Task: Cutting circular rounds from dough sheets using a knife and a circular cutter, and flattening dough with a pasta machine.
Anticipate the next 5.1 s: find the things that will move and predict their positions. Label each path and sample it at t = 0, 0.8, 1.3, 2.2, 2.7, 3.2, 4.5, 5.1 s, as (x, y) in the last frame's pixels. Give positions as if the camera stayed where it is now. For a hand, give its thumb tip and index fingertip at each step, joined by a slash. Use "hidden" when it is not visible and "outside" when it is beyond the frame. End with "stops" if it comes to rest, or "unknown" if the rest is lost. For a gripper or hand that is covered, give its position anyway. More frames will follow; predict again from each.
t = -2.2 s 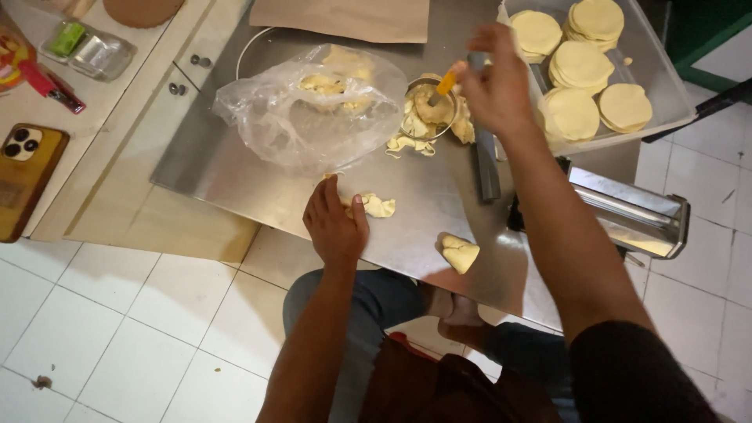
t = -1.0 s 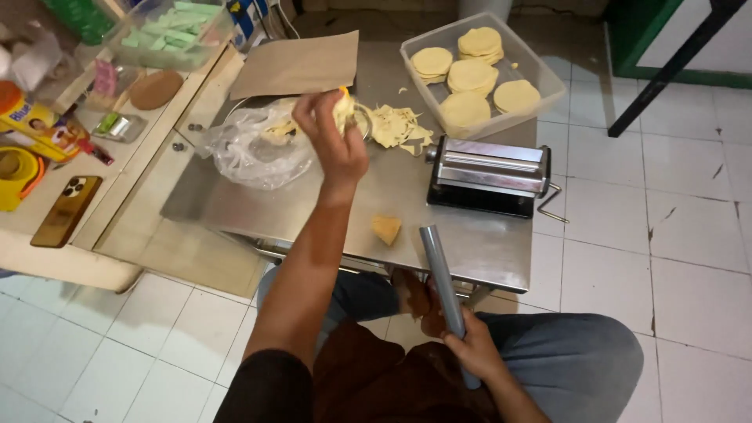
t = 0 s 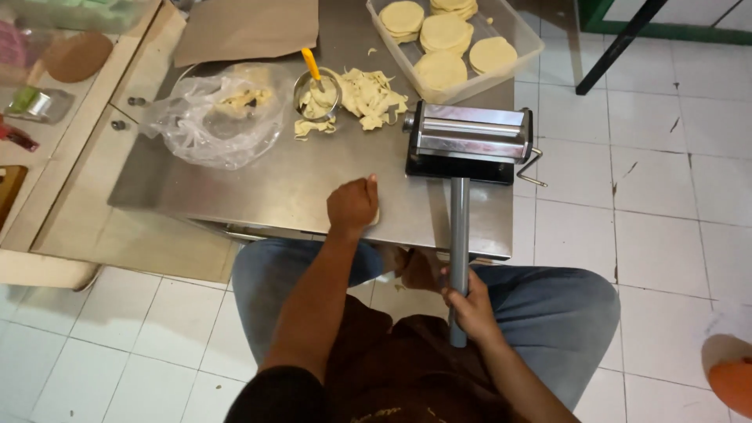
grey pipe rolling pin: (459, 261) (460, 274) (446, 267) (440, 275) (438, 276) (405, 230) (346, 201) (339, 195)
piece of yellow dough: (374, 216) hidden hidden (360, 184) (364, 176) (331, 178) (342, 181) (347, 186)
left hand: (376, 176)/(366, 198) (386, 154)/(366, 126) (396, 155)/(372, 127) (355, 182)/(348, 138) (366, 192)/(367, 162) (296, 126)/(304, 111) (326, 196)/(302, 162) (306, 194)/(295, 190)
right hand: (443, 291)/(443, 272) (444, 307)/(444, 288) (436, 296)/(437, 274) (433, 296)/(437, 288) (433, 297)/(437, 278) (406, 249)/(406, 218) (357, 205)/(373, 177) (361, 204)/(375, 187)

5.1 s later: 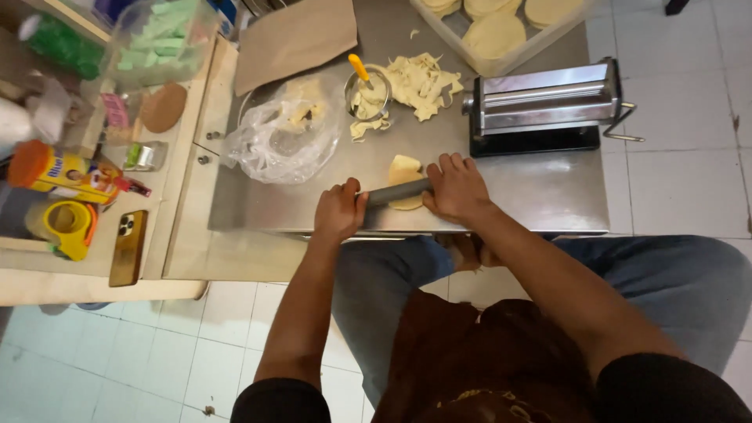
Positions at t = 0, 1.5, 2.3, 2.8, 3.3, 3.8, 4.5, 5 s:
grey pipe rolling pin: (399, 192) (396, 175) (401, 203) (392, 162) (378, 146) (391, 191) (501, 173) (548, 139)
left hand: (368, 196)/(356, 193) (365, 145)/(341, 123) (372, 219)/(361, 201) (351, 147)/(336, 151) (332, 112)/(310, 107) (370, 208)/(340, 181) (361, 170)/(354, 157) (391, 155)/(395, 146)
right hand: (423, 197)/(434, 176) (407, 139)/(422, 105) (438, 207)/(433, 185) (400, 127)/(419, 115) unknown

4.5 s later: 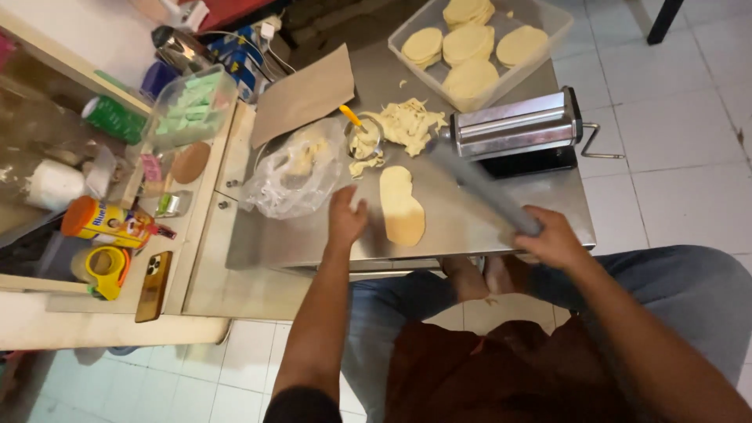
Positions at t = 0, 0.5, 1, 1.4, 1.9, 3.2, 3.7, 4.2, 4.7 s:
grey pipe rolling pin: (488, 192) (533, 152) (536, 141) (507, 161) (390, 199) (400, 247) (397, 247) (391, 230) (401, 233)
piece of yellow dough: (402, 206) (400, 210) (381, 171) (400, 193) (395, 192) (400, 200) (400, 200) (394, 192) (400, 198)
left hand: (360, 200)/(353, 188) (389, 185)/(392, 177) (361, 154)/(364, 144) (418, 261)/(407, 223) (363, 218)/(361, 195) (379, 271)/(368, 244) (377, 266)/(369, 249) (381, 253)/(361, 227) (385, 256)/(378, 240)
right hand: (511, 241)/(517, 224) (524, 221)/(531, 217) (525, 215)/(532, 212) (511, 219)/(524, 213) (417, 206)/(428, 190) (429, 259)/(420, 233) (429, 251)/(432, 235) (425, 245)/(419, 217) (432, 238)/(436, 225)

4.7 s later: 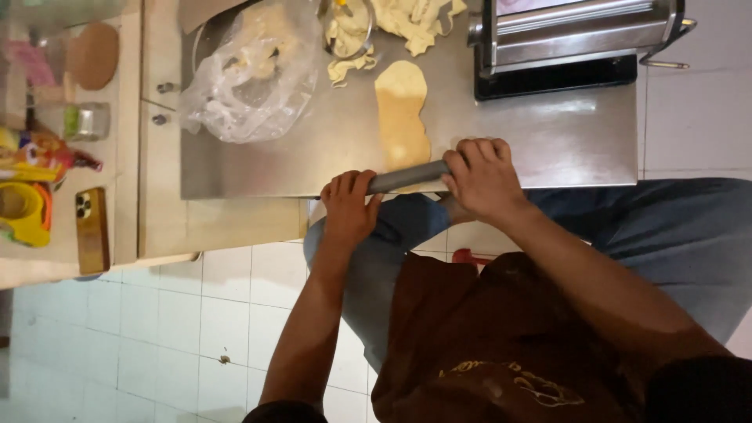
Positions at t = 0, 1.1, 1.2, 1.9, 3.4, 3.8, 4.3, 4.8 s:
grey pipe rolling pin: (411, 176) (416, 174) (416, 193) (515, 127) (374, 103) (373, 87) stops
piece of yellow dough: (403, 122) (404, 127) (406, 128) (394, 129) (375, 269) (465, 224) (573, 233) (553, 275)
left hand: (382, 192)/(373, 173) (378, 190)/(351, 160) (375, 202)/(357, 181) (380, 100)/(367, 101) (365, 262)/(366, 250) (425, 209)/(417, 191) (529, 276)/(520, 229) (534, 278)/(523, 286)
right hand: (441, 174)/(448, 157) (435, 189)/(439, 155) (450, 194)/(449, 177) (530, 190)/(541, 168) (415, 141)/(409, 121) (507, 260)/(500, 232) (607, 253)/(607, 236) (576, 251)/(586, 266)

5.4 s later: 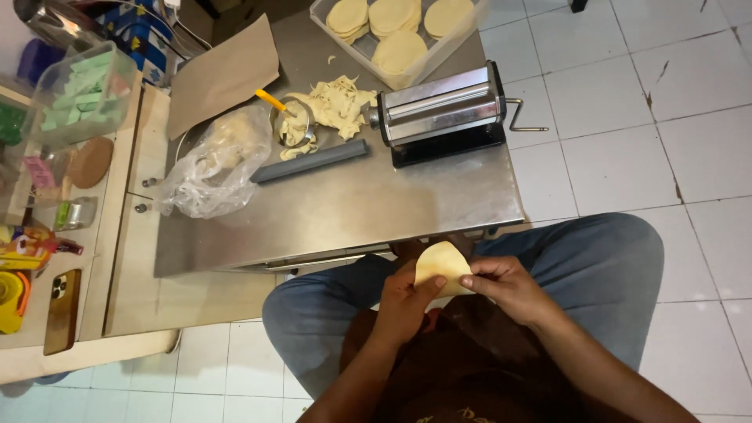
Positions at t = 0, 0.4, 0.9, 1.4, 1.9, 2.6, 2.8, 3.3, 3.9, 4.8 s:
piece of yellow dough: (444, 269) (447, 281) (448, 298) (462, 85) (428, 25) (429, 49) (424, 56) (432, 40) (428, 42) (432, 55)
pasta machine's metal crank handle: (516, 118) (516, 118) (516, 118) (516, 118) (512, 133) (528, 84) (512, 67) (541, 132) (513, 120) (539, 134)
left hand: (448, 278)/(442, 286) (450, 285)/(442, 288) (458, 323)/(455, 280) (456, 96)/(457, 82) (419, 13)/outside (419, 18)/(420, 5) (414, 23)/(412, 9) (424, 27)/(428, 10) (423, 37)/(428, 22) (422, 51)/(428, 38)
right hand: (457, 282)/(455, 279) (455, 292)/(464, 291) (454, 295)/(454, 293) (534, 47)/outside (517, 169)/(521, 161) (559, 82)/(574, 82) (531, 43)/(534, 39) (558, 187)/(564, 178) (504, 146)/(510, 141) (557, 175)/(568, 177)

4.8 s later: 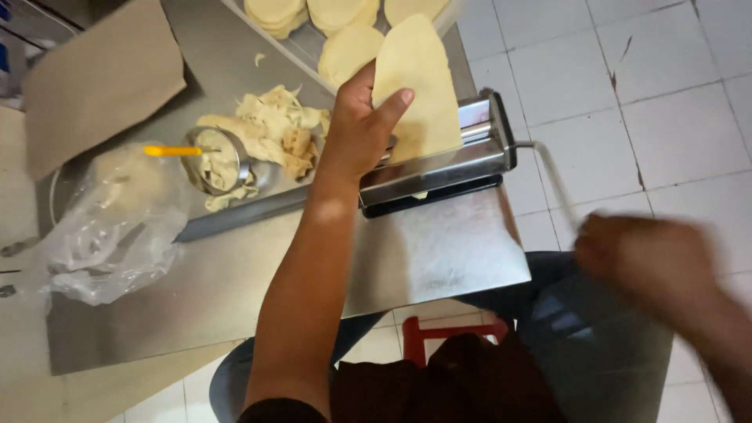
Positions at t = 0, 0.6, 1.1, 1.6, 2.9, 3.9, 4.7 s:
piece of yellow dough: (419, 94) (428, 104) (431, 103) (435, 110) (442, 122) (442, 133) (445, 179)
pasta machine's metal crank handle: (555, 182) (539, 167) (518, 93) (556, 138) (524, 173) (560, 145) (543, 146)
left hand: (405, 91)/(411, 66) (419, 99)/(430, 73) (420, 90)/(429, 71) (423, 95)/(431, 72) (431, 105)/(440, 73) (431, 112)/(440, 85) (432, 189)/(438, 193)
right hand: (576, 232)/(588, 233) (525, 218)/(539, 215) (508, 52)/(513, 54) (599, 133)/(621, 147) (521, 213)/(533, 205) (627, 154)/(637, 176) (612, 165)/(619, 186)

